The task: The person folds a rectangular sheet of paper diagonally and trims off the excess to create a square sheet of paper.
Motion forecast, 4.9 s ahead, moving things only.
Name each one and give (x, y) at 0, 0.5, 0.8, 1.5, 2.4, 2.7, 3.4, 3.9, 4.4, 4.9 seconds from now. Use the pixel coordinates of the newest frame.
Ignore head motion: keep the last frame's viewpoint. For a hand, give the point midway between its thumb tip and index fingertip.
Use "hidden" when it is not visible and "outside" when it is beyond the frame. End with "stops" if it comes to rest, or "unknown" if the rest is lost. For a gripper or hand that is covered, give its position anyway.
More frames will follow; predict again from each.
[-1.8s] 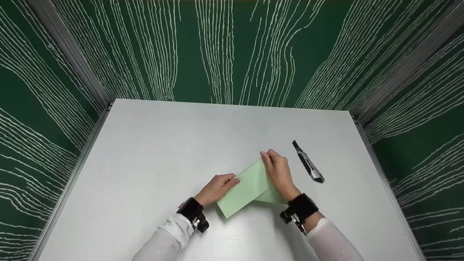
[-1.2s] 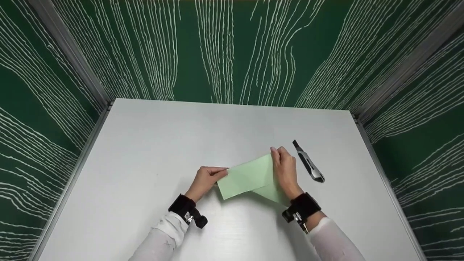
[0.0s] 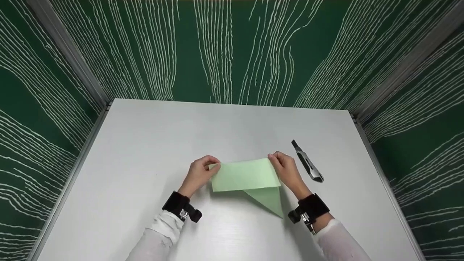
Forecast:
light green folded sheet of paper: (253, 181) (250, 184) (250, 184) (248, 190) (249, 187) (251, 185) (249, 180) (244, 179) (238, 179) (235, 169)
left hand: (231, 163) (245, 174) (245, 173) (249, 176) (248, 173) (242, 172) (225, 164) (218, 152) (211, 146) (249, 180)
right hand: (278, 159) (269, 161) (268, 162) (254, 172) (260, 169) (268, 165) (277, 161) (275, 162) (270, 167) (269, 169)

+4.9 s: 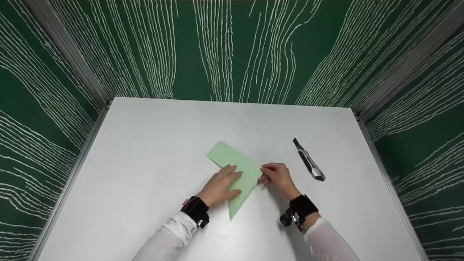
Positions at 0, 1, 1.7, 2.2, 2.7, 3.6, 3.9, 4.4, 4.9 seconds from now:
light green folded sheet of paper: (236, 168) (238, 167) (240, 167) (240, 167) (244, 171) stops
black and silver utility knife: (310, 161) (308, 160) (304, 161) (292, 159) (287, 163) (291, 165) stops
left hand: (249, 179) (252, 187) (256, 183) (258, 183) (256, 187) (253, 183) stops
right hand: (270, 167) (317, 159) (315, 161) (303, 160) (299, 164) (265, 169) (265, 158) (263, 150) (265, 173)

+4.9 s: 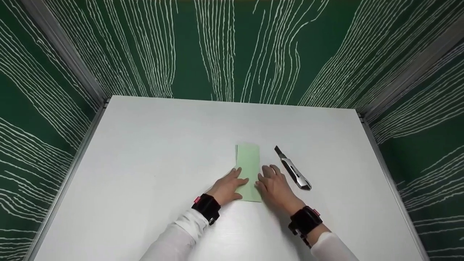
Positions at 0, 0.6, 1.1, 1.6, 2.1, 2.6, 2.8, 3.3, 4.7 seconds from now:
light green folded sheet of paper: (247, 175) (248, 175) (248, 175) (247, 176) (248, 177) (247, 177) (248, 177) (248, 179) (238, 171)
black and silver utility knife: (293, 169) (293, 169) (292, 169) (292, 169) (285, 169) (280, 172) (274, 173) (268, 172) (284, 194)
left hand: (254, 187) (255, 188) (257, 188) (259, 191) (262, 193) (256, 186) (257, 185) (252, 180) (256, 176)
right hand: (267, 177) (274, 201) (302, 165) (302, 168) (299, 171) (290, 172) (284, 172) (278, 171) (295, 194)

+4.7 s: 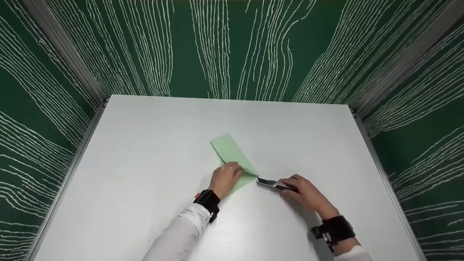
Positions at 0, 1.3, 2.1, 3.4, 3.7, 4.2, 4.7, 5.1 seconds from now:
left hand: (252, 169) (256, 179) (255, 180) unknown
right hand: (290, 185) (281, 181) (278, 176) (278, 173) (278, 174) (278, 176) stops

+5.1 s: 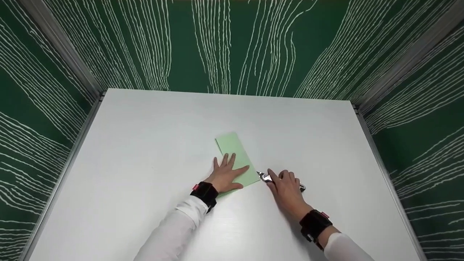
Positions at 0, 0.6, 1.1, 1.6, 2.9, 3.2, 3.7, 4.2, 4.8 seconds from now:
black and silver utility knife: (278, 181) (277, 182) (278, 182) (277, 179) (277, 172) (277, 172) stops
right hand: (276, 175) (276, 176) (276, 175) (276, 173) (276, 168) (276, 169) (276, 168) (275, 168) (272, 166)

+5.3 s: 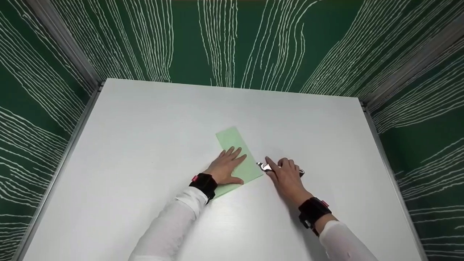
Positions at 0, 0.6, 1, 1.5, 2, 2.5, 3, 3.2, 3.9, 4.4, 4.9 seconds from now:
light green folded sheet of paper: (239, 160) (240, 161) (240, 161) (241, 161) (241, 163) (242, 164) (242, 166) (242, 167) (243, 169) (244, 171) (245, 174)
right hand: (276, 163) (274, 159) (276, 163) (274, 159) (273, 157) (273, 156) (274, 158) (272, 155) (273, 156) (272, 153) (273, 156)

